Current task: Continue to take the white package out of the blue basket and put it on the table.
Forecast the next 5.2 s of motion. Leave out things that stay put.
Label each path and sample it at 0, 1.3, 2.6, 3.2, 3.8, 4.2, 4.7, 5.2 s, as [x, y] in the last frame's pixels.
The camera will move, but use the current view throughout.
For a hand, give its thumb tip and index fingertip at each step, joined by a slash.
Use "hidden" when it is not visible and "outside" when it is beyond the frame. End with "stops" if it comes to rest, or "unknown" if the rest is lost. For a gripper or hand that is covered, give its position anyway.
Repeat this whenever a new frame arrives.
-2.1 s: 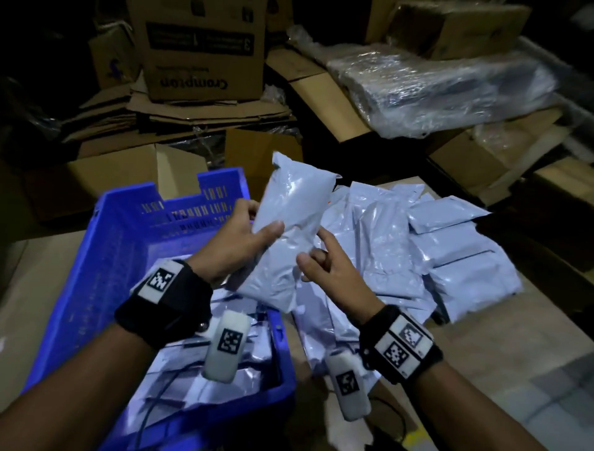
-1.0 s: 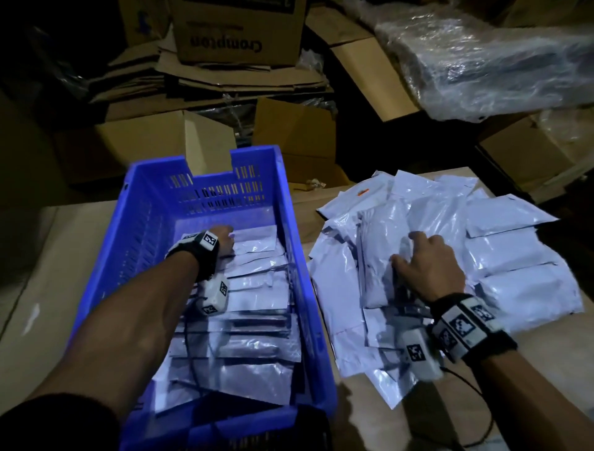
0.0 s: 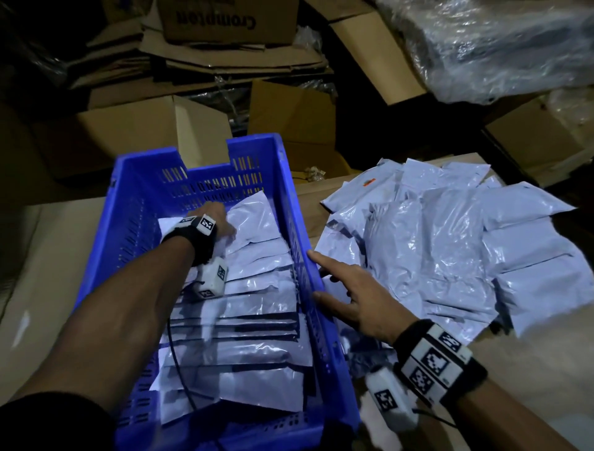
blue plastic basket: [213, 293] [213, 293] [219, 302] [216, 310] [228, 294] [223, 297] [233, 298] [235, 295]
white package: [232, 223] [497, 257] [516, 295] stops
bunch of white packages: [249, 256] [249, 256] [249, 256] [249, 256] [249, 256] [217, 260] [221, 244] [222, 230]
left hand: [235, 240]/[222, 232] [330, 276]/[301, 249] [245, 370]/[210, 361] [207, 420]/[183, 449] [112, 403]/[90, 358] [103, 418]/[101, 376] [100, 421]/[103, 379] [105, 414]/[101, 375]
right hand: [313, 293]/[310, 249] [517, 270]/[510, 255] [310, 403]/[302, 364] [312, 415]/[344, 399] [186, 282]/[187, 277] [225, 270]/[224, 256] [223, 259]/[235, 250] [224, 245]/[228, 233]

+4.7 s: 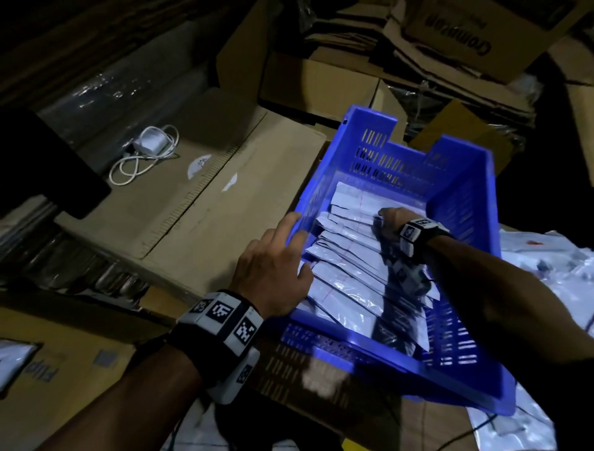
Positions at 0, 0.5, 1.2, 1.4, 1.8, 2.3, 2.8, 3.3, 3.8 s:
blue plastic basket: [394, 256] [397, 252] [399, 253] [394, 255] [388, 257] [391, 253] [396, 257] [413, 258] [413, 258]
bunch of white packages: [376, 212] [377, 203] [392, 179] [419, 175] [588, 230] outside outside stops
left hand: [304, 269]/[299, 246] [306, 267]/[304, 242] [304, 267]/[299, 245] [307, 262]/[302, 237] [329, 280]/[309, 271] [426, 335]/[390, 333] [431, 328]/[394, 313] [434, 217]/[417, 214] [385, 227]/[373, 219]
right hand: [374, 225]/[385, 224] [376, 215]/[380, 208] [402, 186]/[403, 176] [445, 188]/[445, 177] outside outside [593, 328]/[586, 305] [489, 282]/[494, 252] [489, 284]/[501, 254]

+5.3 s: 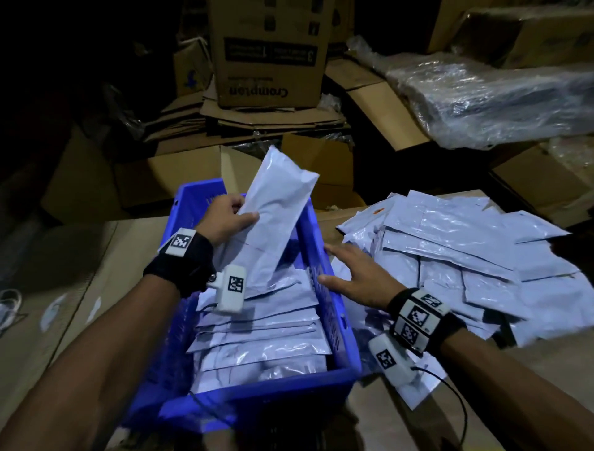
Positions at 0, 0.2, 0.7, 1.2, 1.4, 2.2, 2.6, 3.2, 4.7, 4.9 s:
white package: [265, 219] [308, 214] [403, 222] [434, 249] [433, 248] [439, 226] [439, 226] hidden hidden hidden
white package: [269, 282] [269, 282] [269, 282] [269, 280] [268, 279] [294, 203] [370, 224] [467, 240] [490, 240] [490, 240]
white package: hidden hidden hidden [290, 283] [290, 283] [290, 283] [290, 283] [273, 290] [398, 230] [441, 229]
left hand: [258, 217]/[250, 218] [289, 216]/[288, 207] [300, 223]/[296, 227] [264, 286]/[256, 278] [265, 289]/[253, 279] [283, 200]/[280, 186] [342, 212]/[344, 204] [273, 306]/[272, 289] [312, 258]/[305, 250] [275, 304]/[272, 289]
right hand: [318, 275]/[323, 244] [335, 240]/[338, 215] [425, 230]/[427, 216] [465, 251]/[474, 237] [454, 253]/[465, 236] [362, 235]/[364, 216] [383, 239]/[384, 219] [480, 257]/[492, 259] [411, 255]/[404, 239] [462, 245]/[453, 236]

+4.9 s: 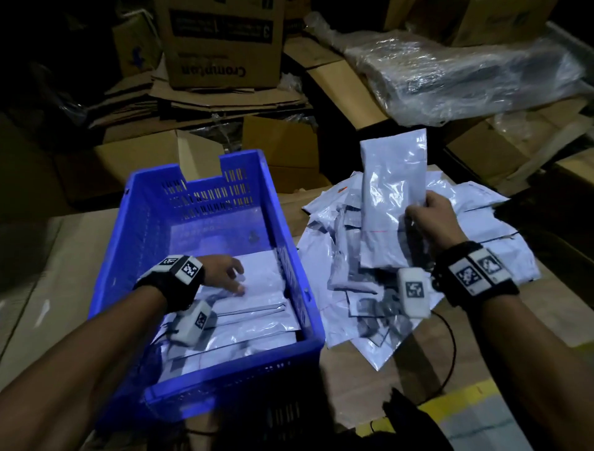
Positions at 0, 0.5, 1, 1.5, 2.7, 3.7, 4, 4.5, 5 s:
white package: [394, 200] [398, 213] [398, 201] [398, 201] hidden hidden hidden hidden hidden
white package: [243, 277] [244, 281] [208, 243] [299, 204] [420, 210] [382, 221] stops
white package: hidden hidden [238, 273] [238, 273] [238, 285] [286, 203] [349, 203] [418, 203] [421, 196]
white package with orange label: hidden hidden hidden hidden hidden hidden [259, 265] [247, 266] [240, 268]
left hand: [242, 287]/[239, 273] [248, 309]/[236, 286] [205, 230]/[197, 232] [283, 199]/[274, 185] [241, 315]/[234, 292] [275, 199]/[270, 185] [289, 183]/[284, 192] [239, 264]/[237, 249] [239, 274]/[228, 259]
right hand: [414, 215]/[406, 207] [425, 216]/[429, 198] [365, 230]/[363, 214] [313, 221]/[316, 196] [432, 219]/[458, 207] [308, 226]/[312, 201] [363, 210]/[368, 195] [432, 199]/[439, 195] [404, 213]/[410, 199]

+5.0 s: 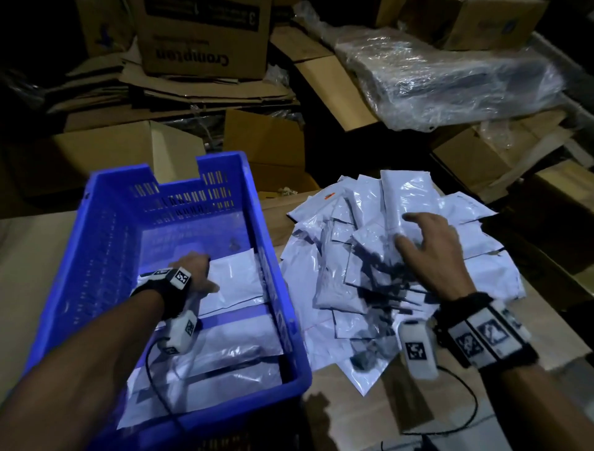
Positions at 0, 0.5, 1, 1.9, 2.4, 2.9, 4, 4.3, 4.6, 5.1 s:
white package with orange label: [218, 281] [190, 233] [311, 228] [506, 249] [467, 233] stops
white package: [213, 346] [213, 346] hidden hidden hidden hidden [225, 340] [220, 317] [185, 282] [295, 239]
left hand: [216, 289]/[204, 271] [175, 230]/[175, 226] [296, 219]/[286, 209] [428, 225]/[389, 191] [421, 224]/[383, 197] [411, 211]/[383, 200] [219, 348]/[223, 313] [213, 336]/[207, 303] [189, 271]/[182, 260] [277, 220]/[274, 205]
right hand: [397, 235]/[403, 217] [313, 269]/[307, 254] [323, 250]/[335, 217] [531, 256]/[520, 248] [482, 239]/[478, 239] [477, 239]/[473, 226] [274, 305]/[274, 272] [276, 303]/[275, 270] [275, 305]/[276, 271] [318, 254]/[329, 219]

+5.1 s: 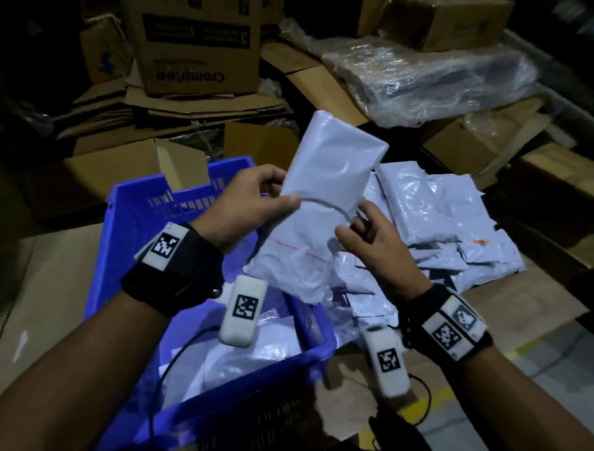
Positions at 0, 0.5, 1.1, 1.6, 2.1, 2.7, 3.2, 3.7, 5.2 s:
white package: [317, 206] [492, 269] [479, 323] [473, 321] [492, 319] [492, 319] [492, 319] [492, 319] hidden
white package: [251, 352] [251, 352] [256, 341] [230, 292] [275, 223] [365, 224] [492, 294] [498, 319] [549, 309]
white package with orange label: hidden hidden hidden [236, 360] [236, 360] [236, 360] [245, 347] [241, 337] [472, 235]
left hand: [295, 201]/[292, 188] [271, 253]/[264, 254] [247, 355]/[251, 335] [231, 283]/[220, 285] [263, 210]/[260, 203] [298, 222]/[281, 224] [255, 366]/[252, 318] [248, 346]/[246, 316] [453, 202]/[437, 193]
right hand: [333, 228]/[339, 199] [494, 287]/[510, 271] [482, 336]/[502, 341] [464, 323]/[486, 320] [364, 254]/[364, 234] [376, 233]/[382, 220] [491, 317]/[506, 308] [494, 331]/[499, 333] [463, 256]/[474, 235]

